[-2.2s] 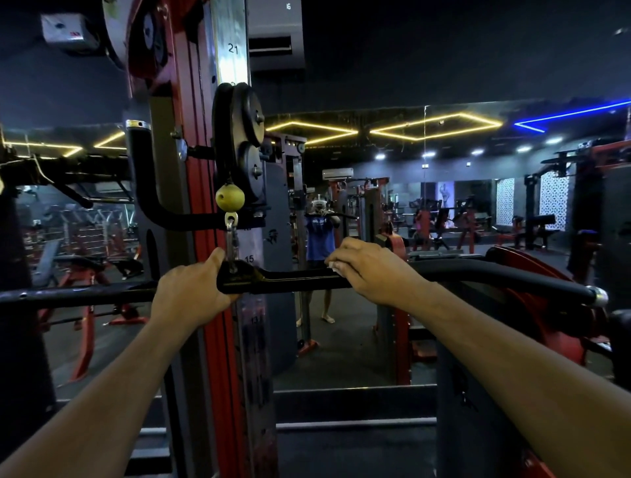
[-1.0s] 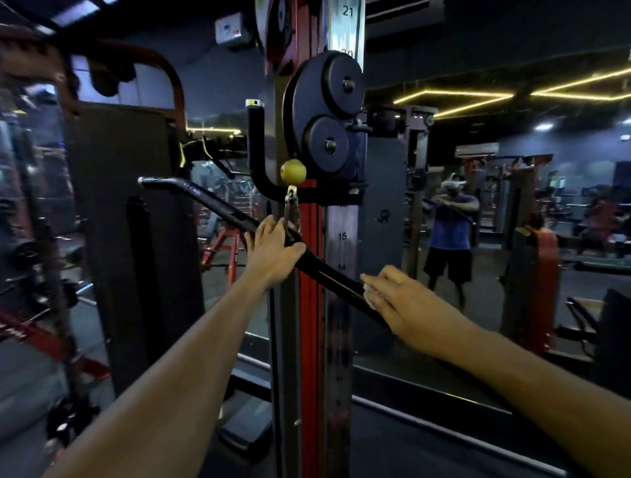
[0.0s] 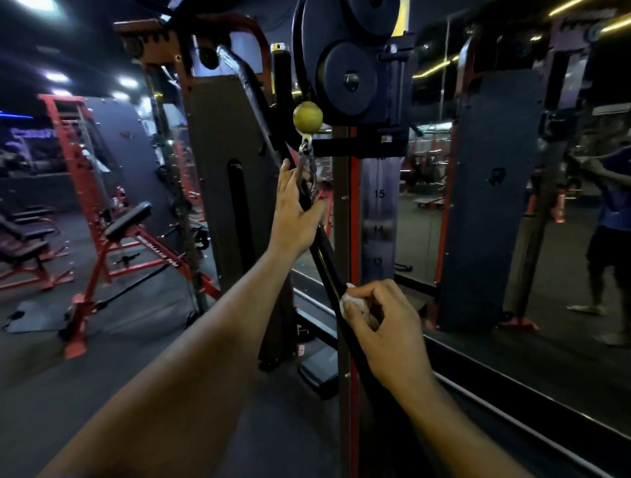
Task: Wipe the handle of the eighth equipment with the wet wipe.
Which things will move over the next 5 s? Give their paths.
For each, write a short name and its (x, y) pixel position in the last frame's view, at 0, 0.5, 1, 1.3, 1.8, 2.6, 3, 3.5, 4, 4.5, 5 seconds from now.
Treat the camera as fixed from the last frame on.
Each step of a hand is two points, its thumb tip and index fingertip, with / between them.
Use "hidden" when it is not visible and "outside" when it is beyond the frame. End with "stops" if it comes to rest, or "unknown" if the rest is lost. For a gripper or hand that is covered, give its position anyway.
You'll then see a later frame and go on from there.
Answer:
black lat pulldown bar: (308, 212) (311, 217) (324, 235) (320, 226) (317, 223) (311, 207) (307, 212) (306, 216) (308, 217) (307, 214) (298, 211)
crumpled white wet wipe: (355, 305) (373, 313) (337, 293) (323, 284) (310, 252) (298, 212) (294, 227) (294, 228) (303, 236) (294, 227) (290, 219)
left hand: (325, 197)/(320, 164) (328, 202)/(307, 173) (308, 290)/(322, 290) (352, 335)/(333, 315) (324, 359)/(316, 343) (322, 353)/(313, 338) (310, 357)/(301, 346) (311, 360)/(303, 348) (314, 360)/(305, 339) (317, 361)/(311, 346) (316, 360)/(301, 349)
right hand: (346, 304)/(349, 302) (359, 312)/(363, 312) (328, 293)/(331, 288) (326, 286)/(314, 273) (317, 254)/(306, 247) (306, 214)/(300, 209) (302, 226)/(296, 222) (304, 230)/(297, 227) (307, 236)/(303, 237) (300, 228)/(291, 225) (299, 216)/(289, 216)

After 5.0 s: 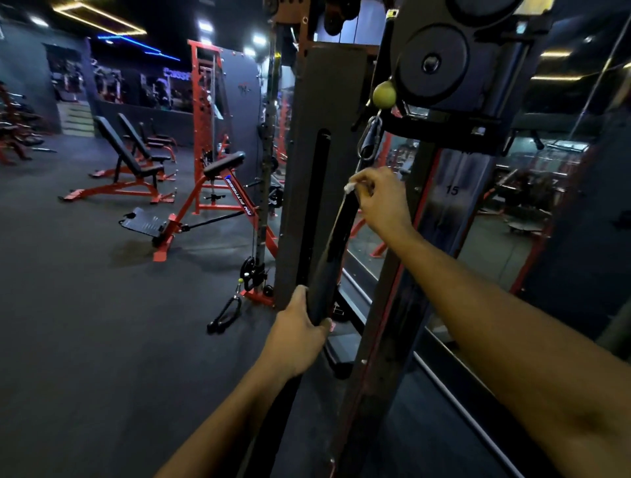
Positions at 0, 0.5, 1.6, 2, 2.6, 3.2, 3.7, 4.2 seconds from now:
crumpled white wet wipe: (350, 187) (340, 206) (322, 256) (335, 226) (328, 263) (312, 281) (326, 259) (333, 234)
left hand: (330, 318)/(320, 303) (320, 316)/(311, 302) (315, 338)/(311, 324) (319, 340)/(315, 327) (318, 349)/(314, 341) (311, 343)/(307, 336) (314, 349)/(312, 338) (316, 349)/(311, 346)
right hand: (359, 186)/(350, 184) (348, 214)/(339, 208) (332, 260)/(321, 253) (341, 225)/(331, 219) (339, 263)/(331, 257) (319, 285)/(311, 276) (330, 267)/(325, 266) (340, 235)/(333, 233)

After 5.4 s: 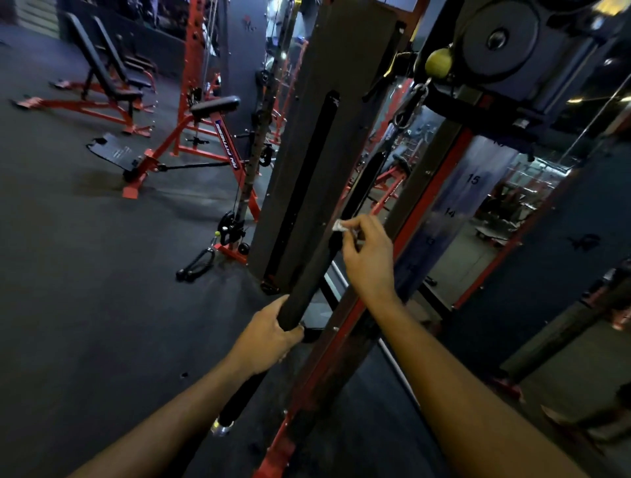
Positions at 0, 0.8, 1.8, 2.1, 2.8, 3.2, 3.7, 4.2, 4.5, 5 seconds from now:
black lat pulldown bar: (385, 150) (391, 150) (396, 140) (388, 131) (398, 146) (403, 152) (398, 148) (399, 149) (396, 151) (400, 142)
crumpled white wet wipe: (339, 227) (344, 236) (386, 271) (401, 229) (502, 212) (532, 206) (560, 206) (590, 233) (607, 226) outside
left hand: (301, 328)/(304, 318) (334, 341)/(328, 303) (380, 207)/(388, 199) (403, 208)/(399, 194) (460, 206)/(448, 192) (479, 206)/(475, 194) (463, 197)/(457, 187) (462, 200)/(457, 184) (465, 199)/(458, 184) (499, 204)/(506, 185)
right hand: (345, 231)/(341, 232) (350, 238)/(345, 240) (386, 274)/(386, 267) (402, 233)/(406, 228) (490, 226)/(491, 223) (491, 219)/(508, 197) (509, 220)/(525, 197) (550, 259)/(589, 215) (551, 249)/(583, 203) (619, 276)/outside

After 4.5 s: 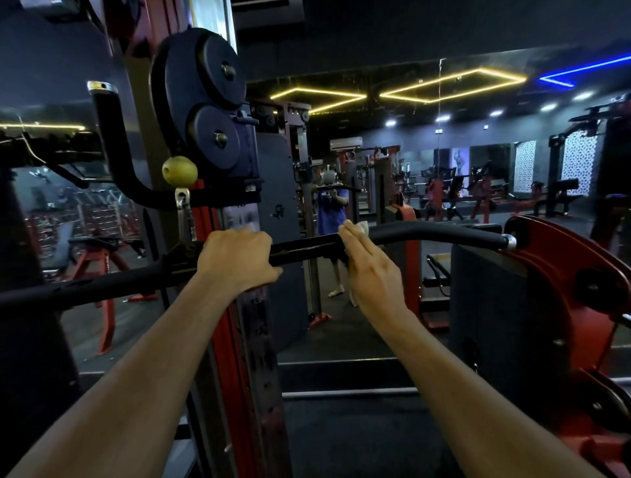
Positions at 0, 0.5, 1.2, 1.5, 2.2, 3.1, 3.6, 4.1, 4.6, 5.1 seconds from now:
black lat pulldown bar: (187, 268) (196, 262) (205, 264) (216, 259) (213, 260) (218, 262) (220, 263) (208, 261) (215, 258) (239, 266)
crumpled white wet wipe: (361, 229) (378, 215) (421, 232) hidden hidden (453, 281) (429, 268) (474, 268) (452, 268) (515, 305)
left hand: (281, 263)/(263, 255) (312, 254)/(299, 238) (355, 255)/(348, 251) (353, 252)/(345, 251) (356, 270)/(350, 265) (397, 283)/(394, 274) (395, 283)/(393, 276) (392, 271)/(387, 264) (417, 278)/(415, 263) (405, 278)/(404, 272)
right hand: (350, 256)/(343, 224) (378, 245)/(367, 215) (432, 249)/(421, 223) (405, 250)/(394, 222) (433, 281)/(420, 257) (460, 289)/(447, 268) (430, 291)/(424, 267) (479, 284)/(473, 261) (461, 275)/(449, 259) (522, 306)/(515, 292)

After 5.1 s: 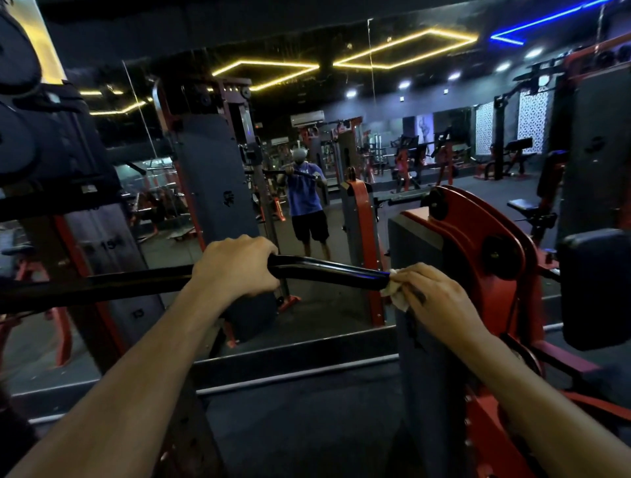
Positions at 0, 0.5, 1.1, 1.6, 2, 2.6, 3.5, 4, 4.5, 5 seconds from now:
black lat pulldown bar: (10, 299) outside (20, 295) outside outside outside outside (19, 315) (38, 314) (102, 315)
crumpled white wet wipe: (394, 291) (319, 286) (354, 305) (348, 354) (318, 375) (272, 372) (276, 399) (337, 394) (358, 366) (393, 394)
left hand: (274, 276)/(271, 271) (273, 284)/(270, 278) (264, 298)/(257, 292) (241, 346)/(235, 335) (228, 370)/(246, 338) (208, 373)/(193, 362) (219, 384)/(195, 373) (233, 368)/(211, 354) (275, 352)/(266, 335) (289, 339)/(281, 333)
right hand: (401, 291)/(393, 277) (331, 291)/(322, 275) (356, 305)/(344, 297) (347, 356)/(339, 359) (318, 375)/(308, 378) (271, 371)/(262, 370) (284, 400)/(269, 412) (338, 388)/(330, 402) (365, 364)/(356, 368) (386, 365)/(375, 377)

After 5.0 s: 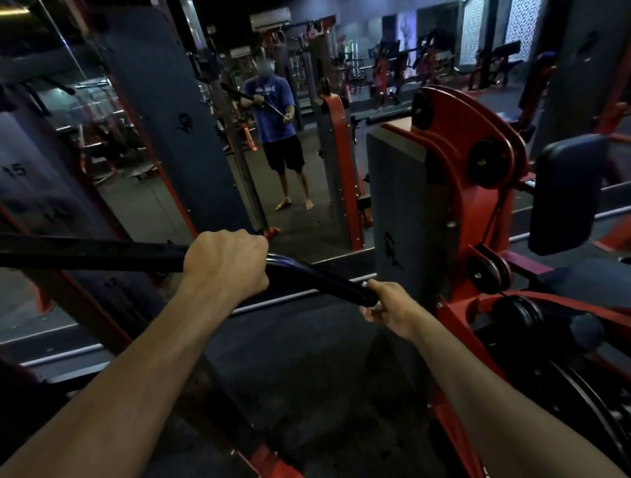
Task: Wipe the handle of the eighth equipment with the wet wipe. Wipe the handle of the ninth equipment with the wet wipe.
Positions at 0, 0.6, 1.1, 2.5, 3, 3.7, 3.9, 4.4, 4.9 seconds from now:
black lat pulldown bar: (5, 250) (13, 244) outside outside outside outside outside outside hidden
crumpled white wet wipe: (373, 307) (383, 280) (359, 255) (92, 212) (236, 157) (306, 281) (410, 343) outside outside
left hand: (261, 263)/(252, 258) (261, 247)/(253, 243) (207, 256)/(194, 224) (48, 240)/outside (45, 220)/outside (189, 287)/(184, 268) (290, 324)/(287, 309) outside outside
right hand: (365, 282)/(354, 294) (384, 288)/(378, 283) (361, 261)/(357, 249) (101, 210)/(98, 203) (243, 165)/(231, 152) (321, 284)/(307, 279) (424, 333)/(405, 328) outside outside

